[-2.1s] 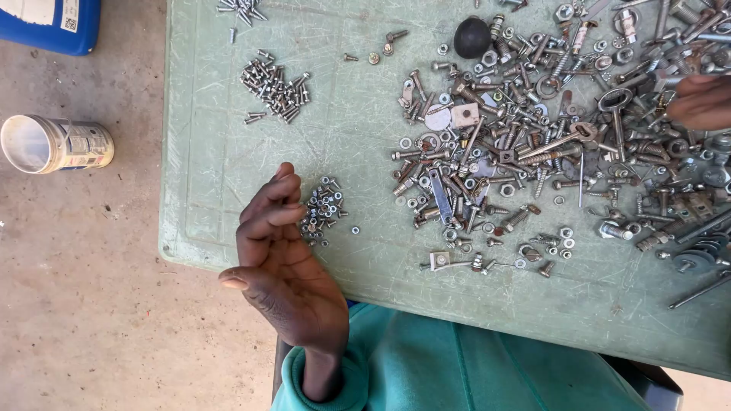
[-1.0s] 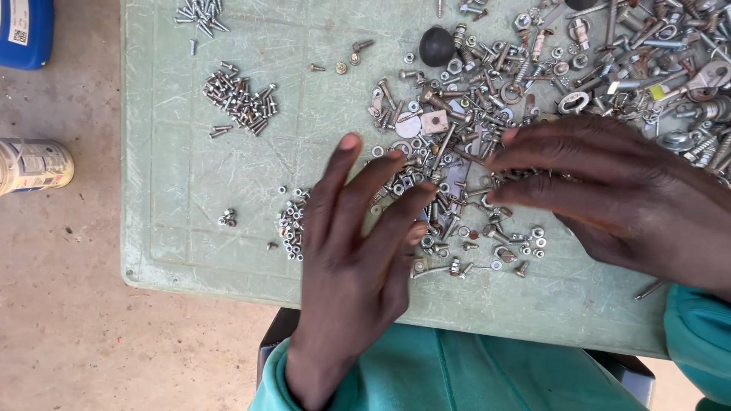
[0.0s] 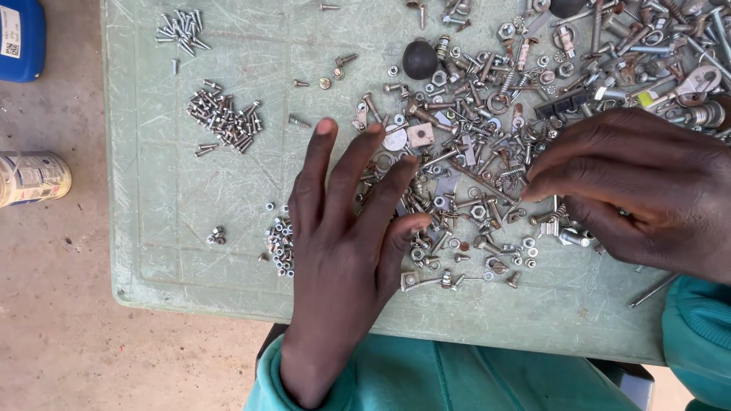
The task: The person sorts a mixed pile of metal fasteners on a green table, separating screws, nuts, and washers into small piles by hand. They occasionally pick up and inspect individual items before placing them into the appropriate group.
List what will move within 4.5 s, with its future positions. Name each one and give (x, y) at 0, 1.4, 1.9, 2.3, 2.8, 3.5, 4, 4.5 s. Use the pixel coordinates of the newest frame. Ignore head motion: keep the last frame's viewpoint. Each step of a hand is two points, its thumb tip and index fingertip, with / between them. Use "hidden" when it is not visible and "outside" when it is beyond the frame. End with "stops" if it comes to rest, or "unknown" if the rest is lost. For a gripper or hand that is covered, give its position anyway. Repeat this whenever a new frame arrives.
left hand: (428, 222)/(416, 166) (406, 263)/(475, 249) (208, 341)/(262, 255) (243, 313)/(282, 246) (441, 208)/(445, 176) (403, 164)/(411, 142) (481, 232)/(486, 201) (294, 250)/(297, 246)
right hand: (556, 176)/(524, 197) (489, 304)/(487, 251) (546, 189)/(539, 156) (557, 165)/(501, 155) (577, 159)/(492, 164) (463, 140)/(465, 121) (492, 233)/(492, 217) (568, 121)/(568, 101)

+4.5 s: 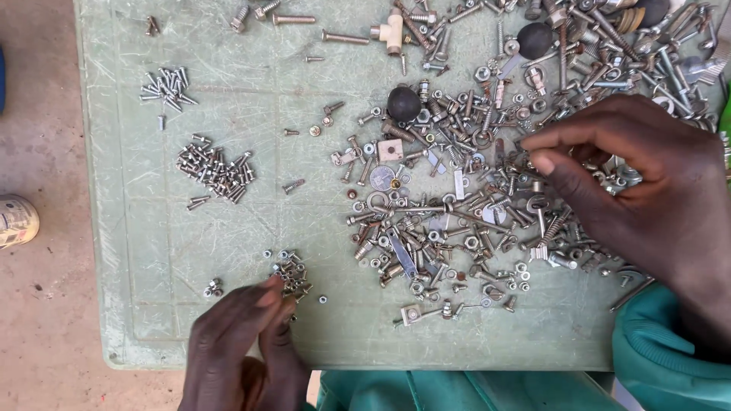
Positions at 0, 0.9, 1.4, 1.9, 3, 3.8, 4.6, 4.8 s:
flat metal strip: (403, 256) (403, 256) (403, 256) (403, 256) (403, 256) (403, 256) (392, 247) (388, 245)
left hand: (283, 303)/(286, 300) (340, 308)/(331, 313) (502, 308)/(511, 294) (488, 318)/(483, 305) (233, 156)/(238, 133) (318, 231)/(314, 170) (480, 329)/(463, 278) (487, 358)/(469, 294)
right hand: (529, 160)/(528, 143) (470, 153)/(467, 145) (520, 301)/(506, 246) (523, 294)/(521, 255) (571, 181)/(586, 161) (584, 216)/(602, 198) (556, 244)/(543, 228) (554, 273)/(543, 243)

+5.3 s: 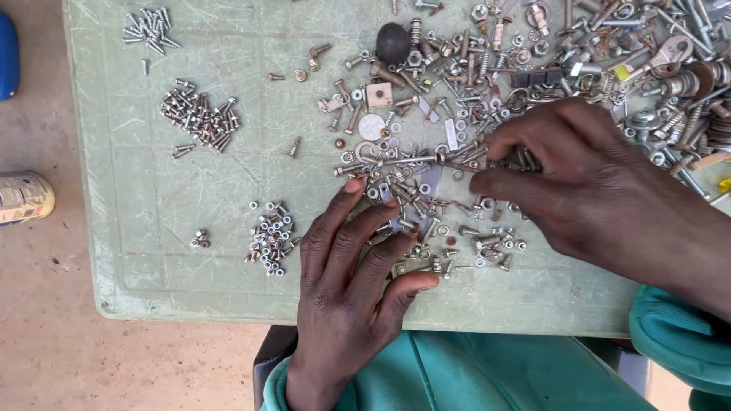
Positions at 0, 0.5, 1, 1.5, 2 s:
flat metal strip: (383, 199) (379, 214) stops
left hand: (437, 280)/(413, 238) (383, 250)/(372, 221) (378, 238)/(376, 220) (343, 244)/(347, 210) (336, 246)/(342, 212)
right hand: (529, 173)/(472, 185) (529, 170)/(437, 191) (522, 168)/(426, 183) (514, 169)/(407, 180) (508, 187)/(388, 191)

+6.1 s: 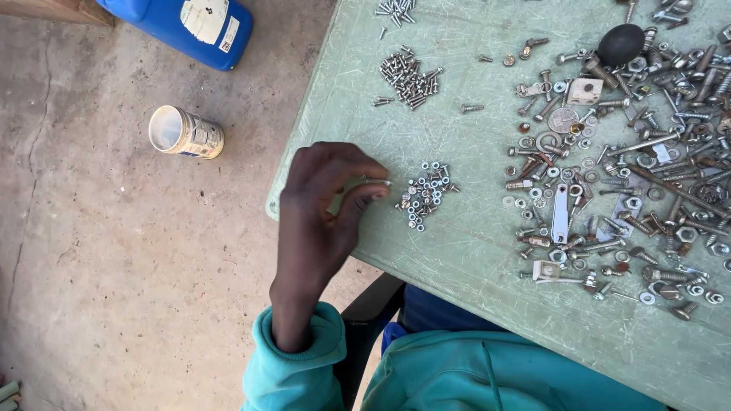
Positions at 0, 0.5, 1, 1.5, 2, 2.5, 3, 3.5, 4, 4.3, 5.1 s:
left hand: (383, 180)/(386, 176) (354, 176)/(365, 168) (350, 166)/(367, 165) (609, 237)/outside (655, 206)/(668, 216) (651, 241)/(635, 235) (704, 220)/outside (649, 202)/(662, 193) (670, 239)/(711, 240) (675, 227)/(706, 235) (669, 241)/(689, 233)

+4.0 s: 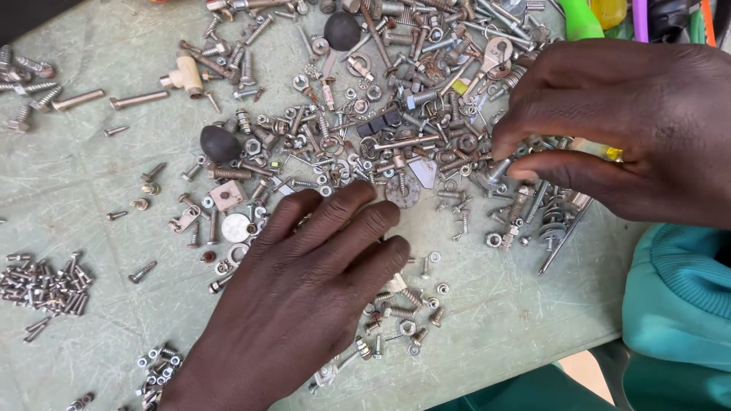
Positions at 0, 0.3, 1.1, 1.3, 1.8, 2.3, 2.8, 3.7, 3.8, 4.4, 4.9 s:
short silver hex bolt: (498, 172) (482, 170) hidden hidden hidden hidden hidden hidden hidden hidden hidden
left hand: (370, 271)/(389, 257) (364, 261)/(382, 259) (368, 277)/(373, 263) (372, 281)/(374, 265) (365, 281)/(386, 258) (364, 260)/(388, 255) (355, 262)/(387, 259) (374, 299)/(411, 287) (407, 316)/(431, 282) (441, 293)/(410, 284) (433, 293)/(415, 220)
right hand: (513, 176)/(497, 152) (471, 182)/(463, 161) (457, 173)/(447, 162) (480, 162)/(460, 149) (490, 183)/(422, 161) (525, 169)/(466, 164) (570, 193)/(531, 204) (557, 123)/(497, 129) (549, 103)/(496, 114) outside/(566, 21) (528, 60)/(510, 46)

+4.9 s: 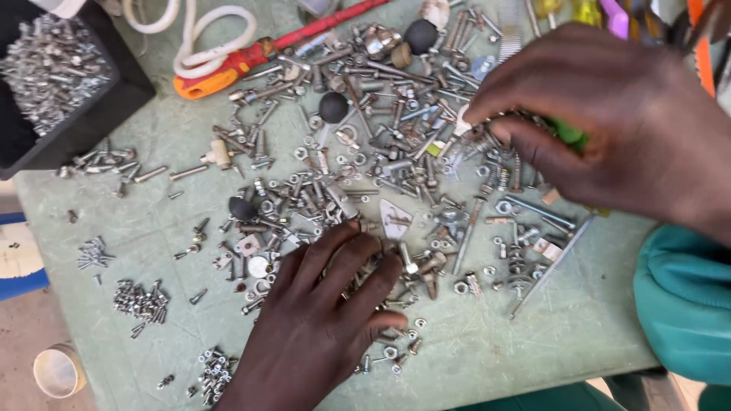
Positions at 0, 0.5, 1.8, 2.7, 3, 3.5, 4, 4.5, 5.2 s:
left hand: (411, 319)/(396, 259) (390, 303)/(368, 256) (368, 276)/(344, 253) (359, 279)/(335, 259) (362, 278)/(334, 258) (364, 266)/(334, 250) (366, 258)/(341, 245) (363, 255)/(335, 243) (348, 256)/(324, 252)
right hand: (489, 128)/(470, 118) (492, 188)/(475, 216) (469, 171)/(443, 183) (384, 161)/(366, 142) (395, 172)/(358, 168) (450, 105)/(381, 78) (426, 97)/(365, 88) (371, 155)/(330, 127) (313, 144)/(263, 108)

